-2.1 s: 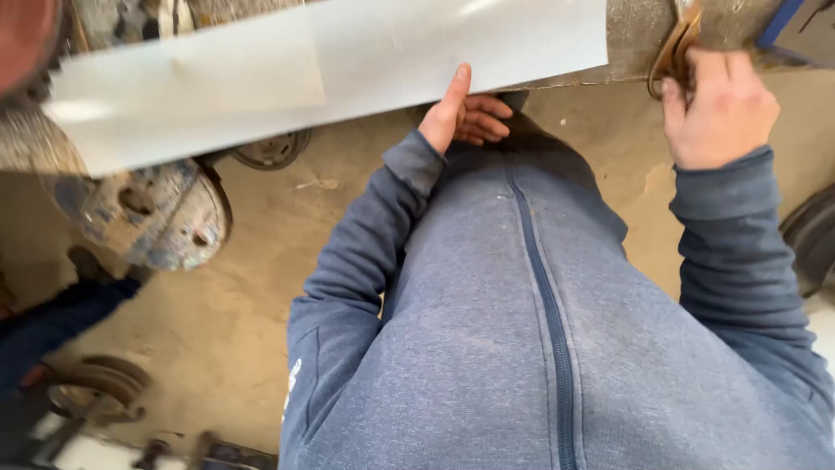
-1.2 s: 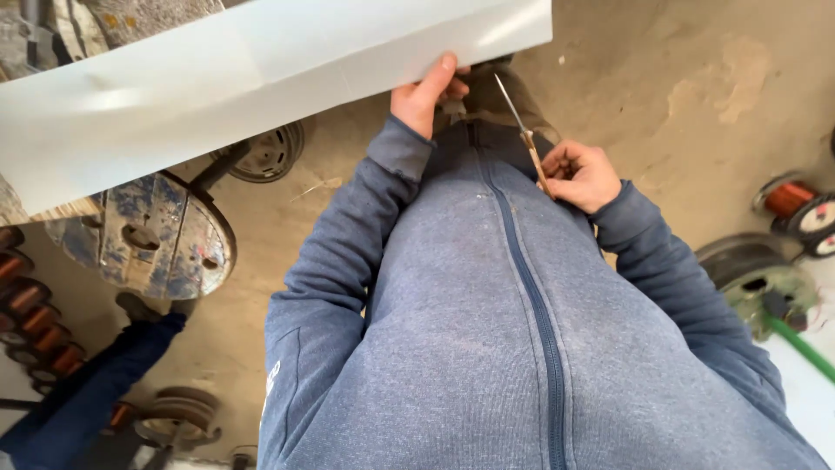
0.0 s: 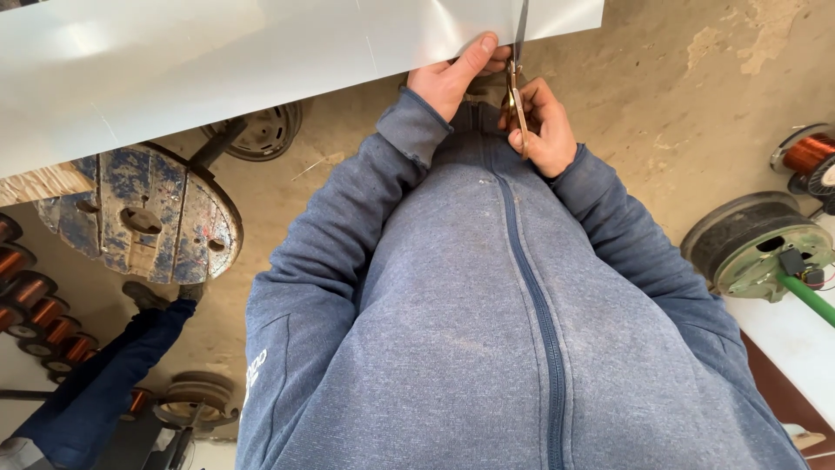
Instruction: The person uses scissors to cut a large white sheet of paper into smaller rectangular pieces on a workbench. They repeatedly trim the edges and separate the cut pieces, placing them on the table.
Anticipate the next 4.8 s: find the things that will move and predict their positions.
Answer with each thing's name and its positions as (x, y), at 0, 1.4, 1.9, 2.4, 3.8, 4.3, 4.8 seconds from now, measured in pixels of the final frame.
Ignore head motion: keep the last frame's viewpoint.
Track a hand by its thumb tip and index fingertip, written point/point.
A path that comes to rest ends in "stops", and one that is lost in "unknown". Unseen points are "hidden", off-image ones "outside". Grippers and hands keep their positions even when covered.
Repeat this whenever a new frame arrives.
long white sheet: (267, 59) (270, 54) (263, 60) (248, 56) (137, 5) stops
brass-handled scissors: (514, 76) (518, 71) (523, 72) (529, 72) outside (613, 54) (627, 16)
left hand: (487, 42)/(497, 34) (494, 43)/(503, 34) (496, 59)/(505, 54) (501, 63)/(511, 59) outside unknown
right hand: (511, 136)/(516, 106) (510, 126)/(523, 108) (512, 120)/(526, 103) (517, 116)/(530, 100) (600, 64)/(600, 31) (599, 118)/(614, 103) (613, 79)/(628, 56)

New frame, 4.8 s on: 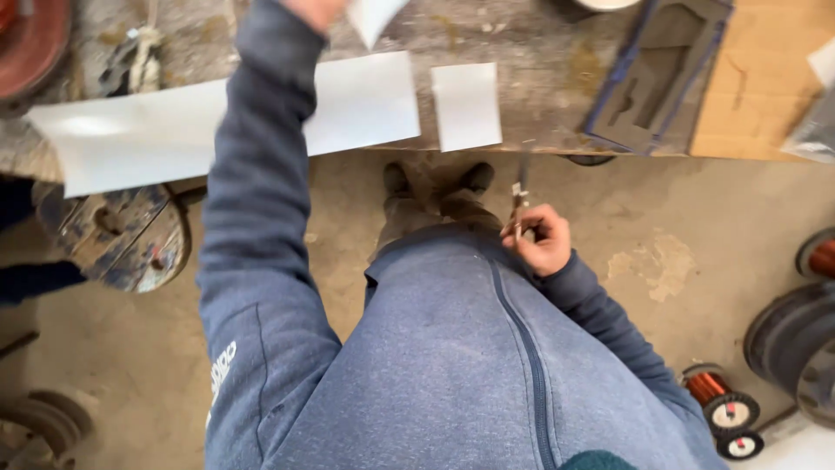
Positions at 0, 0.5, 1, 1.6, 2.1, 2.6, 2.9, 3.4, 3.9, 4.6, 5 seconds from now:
brass-handled scissors: (519, 198) (490, 128) (516, 149) (525, 140) (465, 190) (460, 175) (460, 175) (460, 170) (463, 166) (466, 167) (461, 155)
medium white rectangular piece: (374, 18) (426, 203) (426, 202) (423, 168) (391, 144) (393, 146) (391, 146) (392, 144) (389, 143) (396, 149) (359, 135)
left hand: (346, 2)/outside (378, 198)/(391, 171) (380, 186)/(398, 157) (455, 181)/(463, 169) (423, 142)/(434, 144) (434, 149)/(447, 153) (433, 148)/(448, 149) (434, 148)/(450, 150) (433, 147)/(447, 151) (440, 152)/(450, 148) (411, 132)/(422, 135)
right hand: (510, 235)/(519, 222) (473, 182)/(494, 167) (485, 189)/(505, 181) (491, 165)/(521, 157) (456, 243)/(470, 206) (453, 233)/(466, 199) (454, 231)/(467, 198) (451, 228)/(465, 199) (453, 219)/(467, 199) (455, 213)/(470, 196) (452, 195)/(463, 183)

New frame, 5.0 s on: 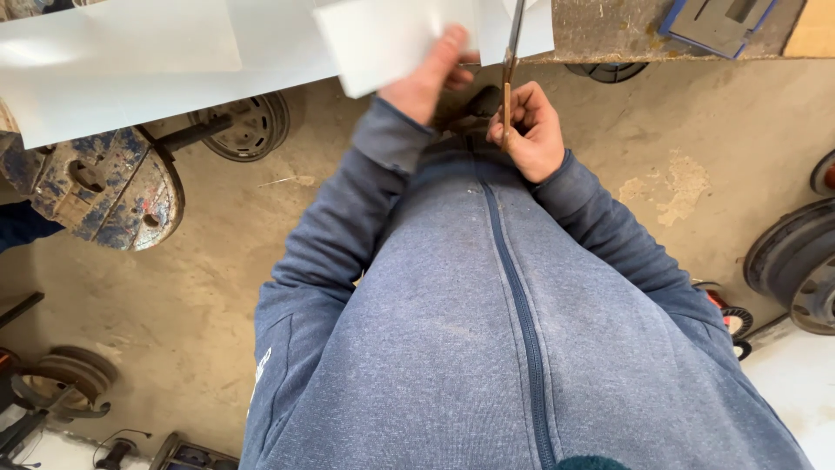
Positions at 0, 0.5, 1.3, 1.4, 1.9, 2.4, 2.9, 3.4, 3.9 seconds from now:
brass-handled scissors: (509, 72) (566, 48) hidden hidden hidden hidden hidden hidden hidden
small white rectangular piece: (532, 31) (508, 32) (408, 168) (415, 193) (332, 291) (372, 224) (330, 247) (325, 231) (319, 222)
medium white rectangular piece: (394, 39) (316, 30) hidden hidden hidden hidden hidden hidden hidden
left hand: (458, 37)/(466, 43) (513, 77)/(518, 6) (421, 172)/(401, 159) (431, 190)/(412, 174) (351, 279)/(337, 280) (388, 220)/(378, 209) (364, 233)/(358, 223) (351, 222)/(350, 214) (341, 213)/(339, 204)
right hand: (494, 123)/(507, 108) (554, 91)/(578, 82) (482, 92)/(465, 52) (439, 184)/(406, 148) (352, 279)/(347, 273) (386, 213)/(381, 202) (343, 238)/(343, 224) (345, 223)/(339, 218) (342, 213)/(338, 202)

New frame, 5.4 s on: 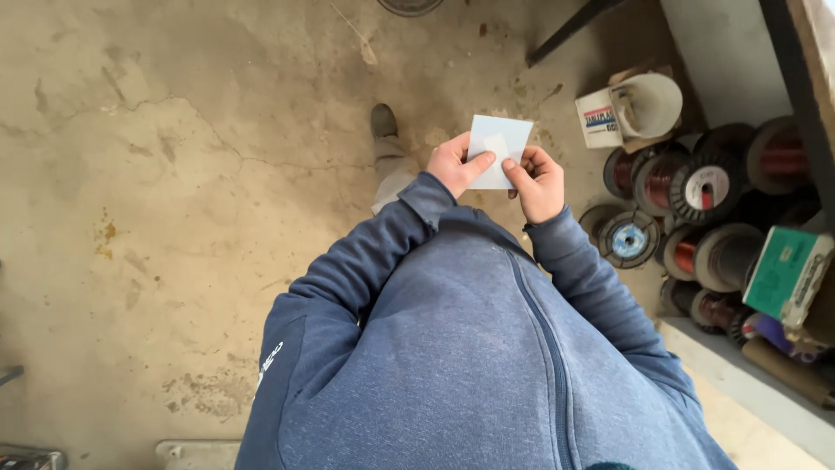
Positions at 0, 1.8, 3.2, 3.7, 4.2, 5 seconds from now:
long white sheet: hidden hidden (543, 51) (547, 42) (550, 14) (549, 35)
brass-handled scissors: hidden hidden (725, 296) hidden hidden (591, 257)
left hand: (491, 155)/(494, 143) (339, 308)/(339, 302) (539, 107)/(535, 139) (525, 96)/(518, 118) (555, 104)/(550, 113) (579, 128)/(574, 134)
right hand: (508, 161)/(508, 155) outside (632, 182)/(688, 167) unknown

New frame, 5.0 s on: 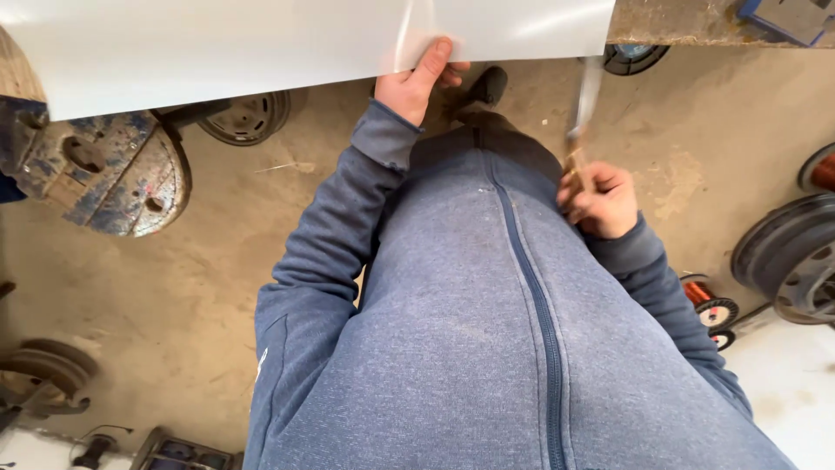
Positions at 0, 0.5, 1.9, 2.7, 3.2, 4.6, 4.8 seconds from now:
long white sheet: (313, 44) (341, 39) (366, 50) (363, 50) (363, 49) (347, 48) (346, 47)
brass-handled scissors: (577, 146) (500, 107) (486, 78) (486, 78) (487, 76) (495, 72) (495, 72)
left hand: (442, 45)/(453, 44) (465, 36)/(474, 33) (475, 38)/(479, 35) (476, 39)/(483, 39) (477, 38)/(484, 36) (487, 49)/(489, 61) (487, 49)/(489, 63)
right hand: (589, 194)/(580, 177) (500, 170)/(506, 140) (479, 138)/(491, 108) (484, 134)/(493, 106) (483, 130)/(494, 108) (487, 115)/(497, 100) (489, 112)/(499, 101)

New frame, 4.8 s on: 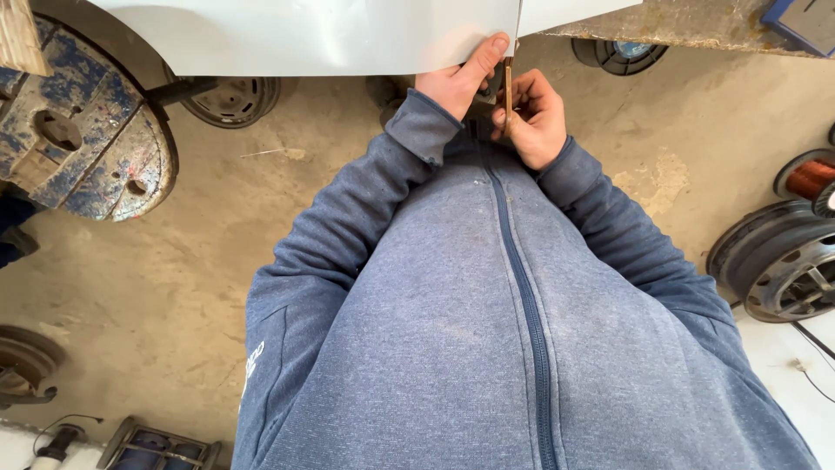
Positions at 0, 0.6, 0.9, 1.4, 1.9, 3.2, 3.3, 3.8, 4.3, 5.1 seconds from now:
long white sheet: (352, 37) (339, 31) (337, 36) (332, 34) (322, 29) (304, 42) (307, 42) (290, 53) (292, 62) (283, 48)
brass-handled scissors: (509, 68) (510, 71) (517, 72) (515, 72) (514, 64) (511, 43) (513, 44) (509, 45) (508, 44) (504, 39)
left hand: (500, 44)/(500, 58) (501, 46)/(501, 54) (503, 57)/(506, 52) (502, 55)/(507, 51) (499, 52)/(503, 51) (489, 55)/(494, 50) (490, 58)/(496, 52) (489, 63)/(493, 55) (489, 64)/(494, 56) (482, 55)/(484, 65)
right hand: (497, 109)/(508, 98) (497, 108)/(508, 95) (504, 96)/(514, 82) (502, 90)/(508, 78) (500, 91)/(511, 81) (500, 88)/(506, 76) (501, 87)/(507, 75) (505, 89)/(512, 80) (503, 88)/(510, 81) (523, 91)/(525, 89)

